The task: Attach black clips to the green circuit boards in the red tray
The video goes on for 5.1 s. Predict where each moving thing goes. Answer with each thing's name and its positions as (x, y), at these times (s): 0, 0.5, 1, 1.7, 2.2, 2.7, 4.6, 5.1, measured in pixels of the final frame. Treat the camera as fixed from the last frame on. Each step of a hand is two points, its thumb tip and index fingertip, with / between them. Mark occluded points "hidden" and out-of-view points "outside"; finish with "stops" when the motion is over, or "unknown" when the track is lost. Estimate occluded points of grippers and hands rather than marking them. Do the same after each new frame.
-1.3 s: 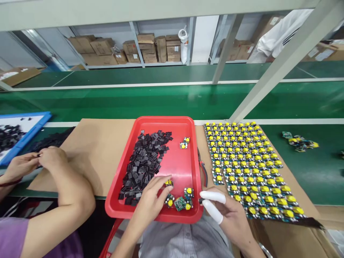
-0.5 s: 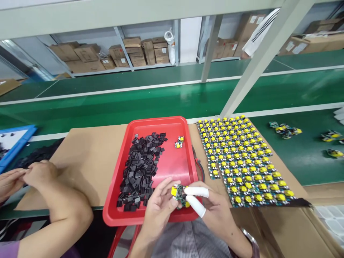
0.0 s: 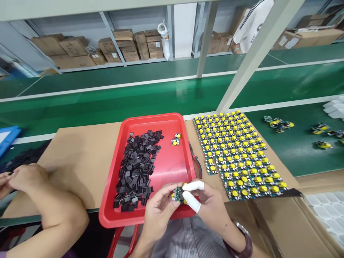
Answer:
left hand: (178, 201)/(177, 187) (180, 201)/(178, 188) (180, 200)/(179, 188) (182, 200)/(180, 188) (177, 198)/(177, 185) (177, 198)/(177, 183) (173, 195)/(173, 185) (163, 197)/(164, 187)
right hand: (186, 194)/(184, 192) (186, 193)/(182, 194) (186, 193)/(182, 188) (184, 194)/(182, 188) (181, 200)/(180, 187) (184, 199)/(181, 188) (162, 142)/(163, 139) (171, 139)/(167, 137)

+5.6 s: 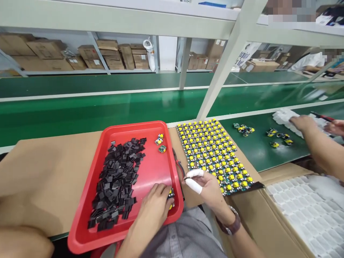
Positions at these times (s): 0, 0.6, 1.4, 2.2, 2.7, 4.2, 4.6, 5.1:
green circuit board with yellow button: (170, 193) (162, 191) (160, 198) (164, 204) (165, 205) (159, 202) (161, 208) (158, 149)
small black clip: (184, 178) (176, 190) (166, 196) (166, 200) (168, 201) (160, 197) (160, 203) hidden
left hand: (170, 196)/(175, 190) (159, 190)/(162, 180) (156, 205)/(153, 197) (166, 210)/(165, 196) (167, 209)/(168, 196) (161, 206)/(159, 191) (160, 211)/(158, 196) (155, 209)/(155, 195)
right hand: (187, 180)/(188, 177) (180, 194)/(177, 189) (171, 200)/(168, 195) (167, 204)/(168, 201) (172, 200)/(168, 200) (165, 209)/(158, 199) (167, 213)/(165, 204) (156, 153)/(154, 145)

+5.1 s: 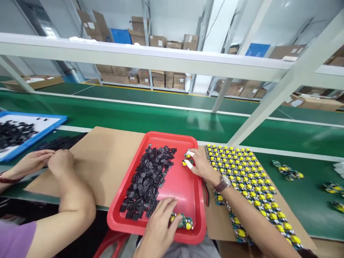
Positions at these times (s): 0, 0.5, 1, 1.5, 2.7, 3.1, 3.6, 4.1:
green circuit board with yellow button: (187, 159) (171, 159) hidden hidden (184, 155) stops
green circuit board with yellow button: (173, 218) (173, 218) (173, 218) (173, 218) (185, 207) (185, 205) (185, 208) (187, 210)
small black clip: hidden hidden hidden hidden (195, 209) (193, 206) (188, 206) (190, 208)
left hand: (178, 215)/(179, 202) (176, 220)/(180, 207) (176, 220)/(179, 209) (176, 219)/(179, 209) (180, 206)/(184, 197) (186, 214)/(182, 200) (186, 217)/(185, 199) (187, 218)/(189, 206)
right hand: (186, 162)/(185, 155) (176, 157)/(174, 152) (181, 156)/(180, 152) (172, 148)/(173, 145) (199, 215)/(198, 204) (197, 209)/(195, 204) (192, 207)/(191, 207) (193, 212)/(192, 213)

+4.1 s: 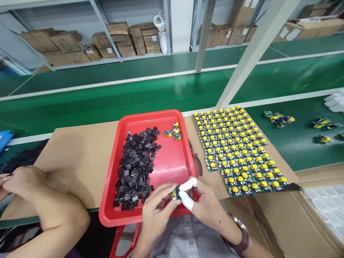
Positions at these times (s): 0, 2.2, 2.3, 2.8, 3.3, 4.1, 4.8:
green circuit board with yellow button: (176, 193) (175, 197) (174, 195) (171, 128) hidden hidden hidden
green circuit board with yellow button: (176, 197) (176, 197) (176, 197) (176, 197) (170, 194) (174, 186) (178, 191)
small black clip: hidden hidden hidden hidden hidden (184, 181) (180, 188)
left hand: (178, 200)/(177, 189) (180, 204)/(175, 191) (175, 199)/(171, 185) (178, 199)/(179, 193) (174, 195)/(175, 193) (178, 193)/(172, 177) (179, 198)/(177, 186)
right hand: (182, 193)/(181, 194) (186, 201)/(182, 190) (181, 193)/(179, 188) (168, 125)/(166, 125) (145, 124)/(147, 124) (187, 185)/(185, 182) (185, 190)/(179, 191)

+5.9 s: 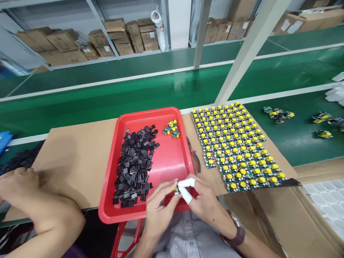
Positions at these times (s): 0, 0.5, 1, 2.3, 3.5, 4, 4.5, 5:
green circuit board with yellow button: (177, 188) (175, 187) (173, 188) (162, 127) (164, 122) stops
green circuit board with yellow button: (182, 195) (182, 195) (182, 195) (182, 195) (178, 190) (177, 184) (178, 188) (177, 188)
small black clip: hidden hidden hidden hidden (194, 178) (182, 181) (181, 184) (179, 185)
left hand: (179, 194)/(179, 184) (175, 192)/(172, 179) (175, 192)/(171, 180) (179, 194)/(181, 193) (180, 194)/(184, 184) (174, 189)/(175, 180) (179, 195)/(178, 183) (178, 194)/(178, 184)
right hand: (181, 187)/(177, 186) (181, 193)/(178, 185) (178, 198)/(171, 188) (155, 136)/(154, 135) (198, 181)/(195, 176) (187, 185)/(182, 180) (184, 186)/(181, 185) (184, 185)/(181, 187)

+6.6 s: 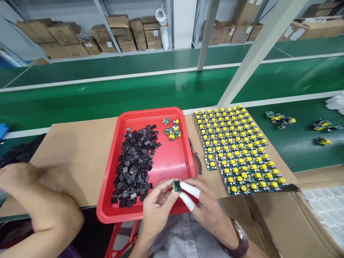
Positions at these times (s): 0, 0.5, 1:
green circuit board with yellow button: (176, 186) (173, 185) (152, 131)
left hand: (176, 193)/(173, 181) (176, 192)/(173, 180) (159, 130)/(157, 123)
right hand: (185, 196)/(181, 184) (182, 198)/(171, 186) (168, 149)/(165, 120)

